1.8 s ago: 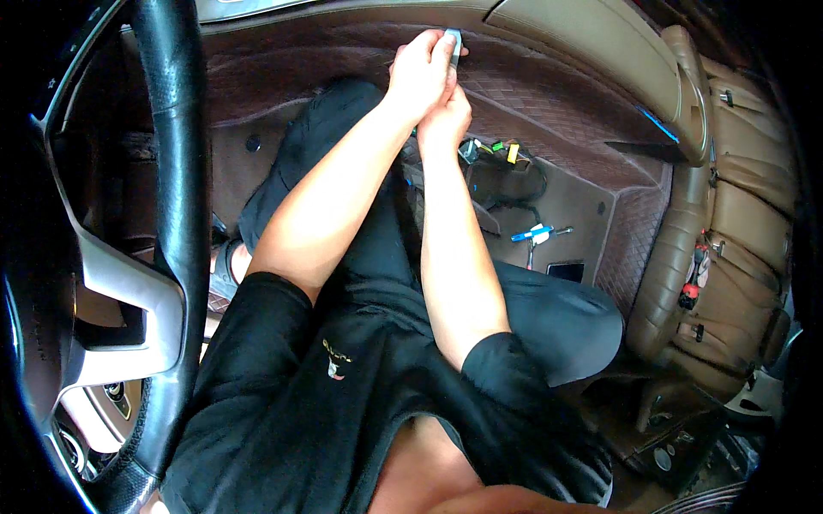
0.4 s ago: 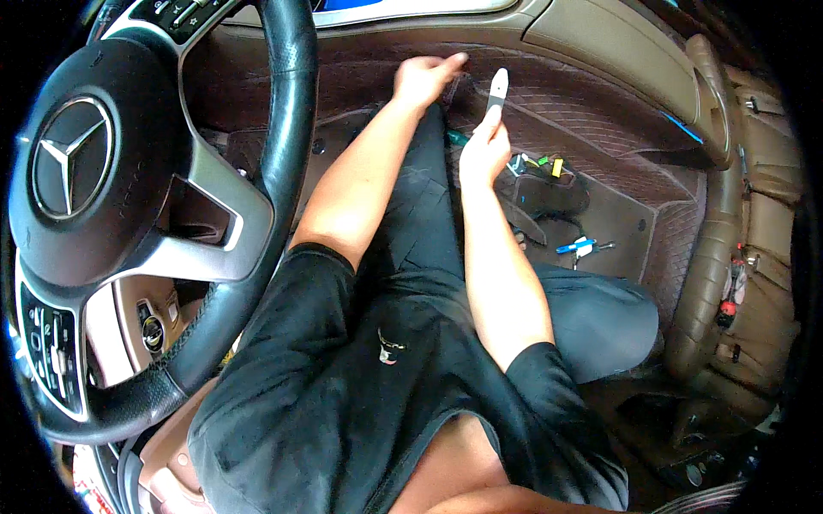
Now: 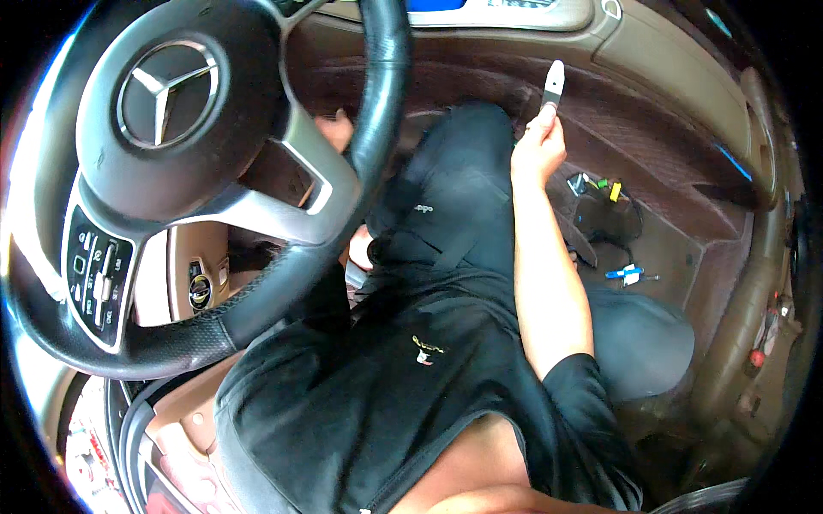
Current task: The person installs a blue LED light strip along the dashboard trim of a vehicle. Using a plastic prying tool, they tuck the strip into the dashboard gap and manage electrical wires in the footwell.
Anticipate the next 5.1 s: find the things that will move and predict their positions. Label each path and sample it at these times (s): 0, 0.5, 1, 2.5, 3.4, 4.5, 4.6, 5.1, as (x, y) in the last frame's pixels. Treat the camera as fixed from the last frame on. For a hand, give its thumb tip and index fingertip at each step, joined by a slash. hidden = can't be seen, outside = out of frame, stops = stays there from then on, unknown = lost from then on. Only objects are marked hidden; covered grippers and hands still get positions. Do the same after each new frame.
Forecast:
flat metal pry tool: (550, 99) (702, 112) (654, 503) (643, 250) (649, 243) (729, 214) (730, 211) (705, 186)
left hand: (358, 117)/(344, 125) (537, 194)/(539, 184) (538, 189)/(541, 179) (546, 186)/(552, 174) (667, 190)/(676, 174) (672, 172)/(678, 161) (672, 172)/(678, 161) (696, 177)/(700, 171)
right hand: (549, 105)/(532, 122) (715, 127)/(660, 117) unknown

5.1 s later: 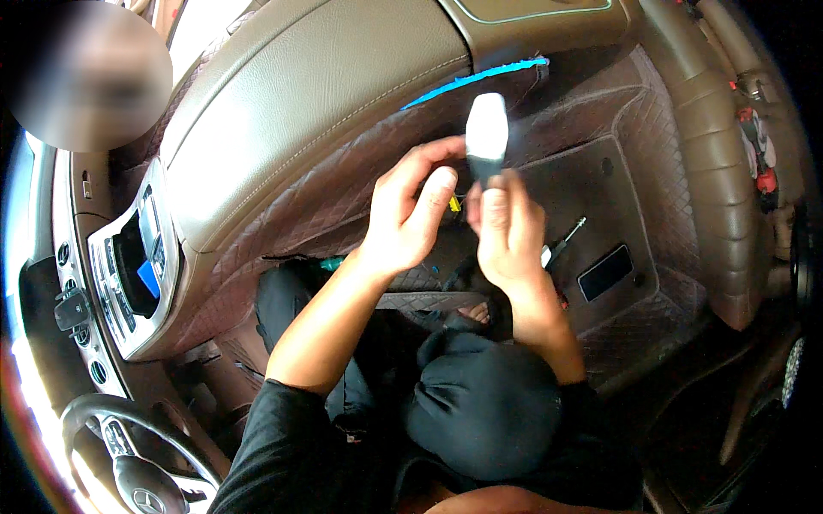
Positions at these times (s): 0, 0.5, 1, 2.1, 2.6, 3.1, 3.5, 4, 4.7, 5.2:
flat metal pry tool: (486, 154) (467, 129) (464, 120) (447, 130) (446, 127) (433, 105) (443, 131) (429, 130) (428, 138) (414, 123)
thin blue flexible strip: (476, 77) (476, 77) (475, 71) (476, 75) (475, 72) (414, 91) (462, 72) (449, 78) (467, 73) (446, 81)
left hand: (451, 171)/(463, 140) (472, 148)/(484, 139) (475, 136)/(484, 130) (453, 146)/(474, 142) (452, 143)/(470, 143) (453, 114)/(473, 127) (449, 145)/(470, 137) (437, 143)/(462, 141) (436, 152)/(460, 153) (427, 136)/(446, 144)
right hand: (493, 184)/(482, 183) (473, 166)/(455, 173) (479, 151)/(458, 159) (460, 160)/(445, 169) (461, 155)/(444, 166) (463, 140)/(442, 155) (453, 162)/(438, 167) (443, 159)/(432, 164) (438, 173)/(429, 184) (434, 158)/(421, 167)

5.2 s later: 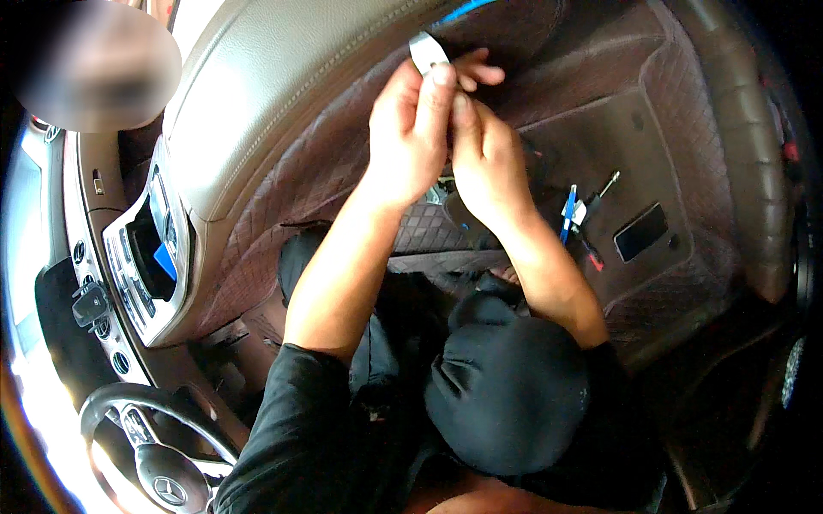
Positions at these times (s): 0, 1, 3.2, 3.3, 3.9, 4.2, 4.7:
flat metal pry tool: (432, 60) (487, 52) (490, 53) (489, 49) (488, 42) (484, 42) (474, 53)
thin blue flexible strip: (462, 10) outside (504, 1) stops
left hand: (448, 69)/(469, 79) (501, 70)/(508, 67) (503, 63)/(516, 68) (502, 61)/(513, 68) (499, 53)/(517, 58) (492, 51)/(512, 63) (485, 68)/(500, 68)
right hand: (457, 95)/(444, 110) (503, 83)/(482, 89) (510, 78)/(489, 80) (509, 77)/(487, 80) (509, 66)/(485, 74) (507, 67)/(482, 75) (496, 77)/(475, 78)

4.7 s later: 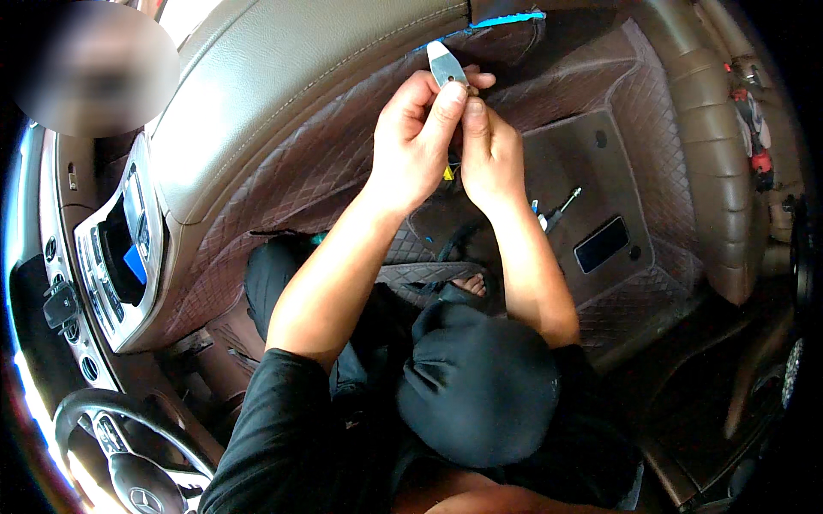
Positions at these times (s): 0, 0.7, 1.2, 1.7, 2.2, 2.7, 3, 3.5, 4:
flat metal pry tool: (450, 75) (468, 67) (469, 65) (453, 70) (442, 72) (430, 81) (432, 74) (441, 71) (457, 68)
thin blue flexible strip: (486, 23) (497, 22) (491, 19) (508, 21) (507, 16) (507, 18) (515, 19) (510, 18) (498, 17)
left hand: (459, 90)/(473, 90) (475, 83)/(492, 86) (480, 78)/(497, 85) (460, 83)/(479, 83) (446, 86)/(469, 87) (435, 90)/(459, 91) (440, 88)/(459, 86) (450, 85)/(469, 82) (465, 82)/(482, 87)
right hand: (468, 98)/(448, 97) (483, 95)/(453, 116) (489, 95)/(462, 110) (471, 92)/(449, 106) (464, 98)/(440, 110) (452, 102)/(431, 113) (457, 96)/(436, 108) (464, 93)/(443, 105) (478, 92)/(450, 97)

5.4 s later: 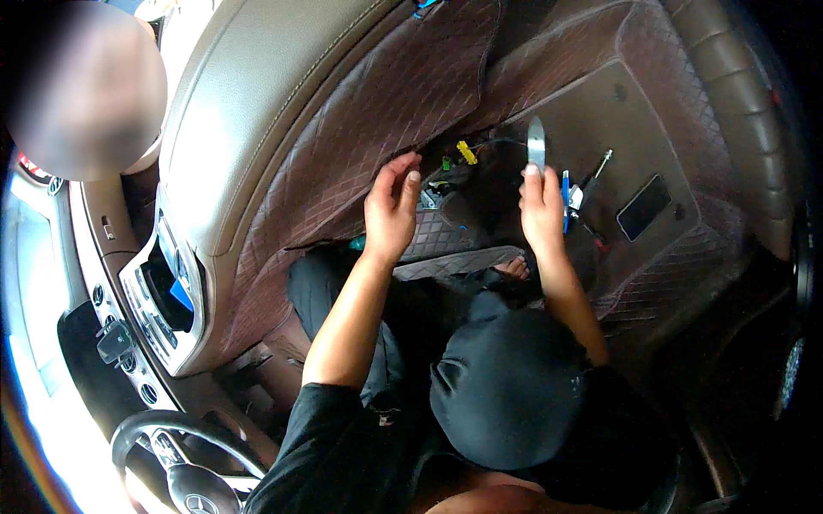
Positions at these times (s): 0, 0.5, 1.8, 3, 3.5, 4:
flat metal pry tool: (536, 154) (535, 180) (540, 185) (539, 181) (555, 185) (570, 166)
left hand: (417, 172)/(415, 154) (395, 118)/(396, 88) (464, 52)/(484, 18) (422, 12)/outside outside unknown
right hand: (530, 166)/(525, 176) (528, 183)/(537, 194) (520, 185)/(530, 186) (520, 187)/(532, 186) (524, 193)/(539, 184) (557, 216)/(560, 205)

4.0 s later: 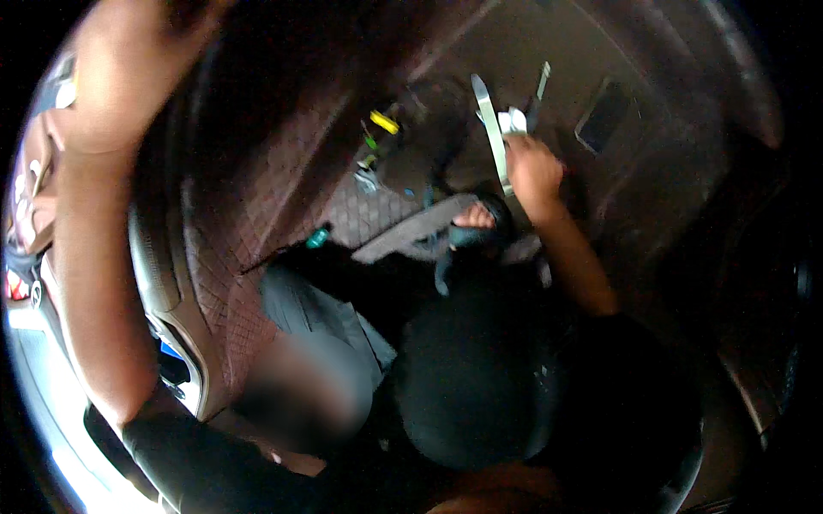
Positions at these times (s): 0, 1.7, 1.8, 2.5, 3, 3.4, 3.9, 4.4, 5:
blue utility knife: hidden outside outside outside outside outside outside (376, 1) outside
right hand: (508, 151)/(508, 139) (383, 2)/outside (383, 1)/outside (354, 4)/outside (355, 11)/outside (369, 3)/outside (384, 20)/outside (391, 33)/outside (360, 6)/outside

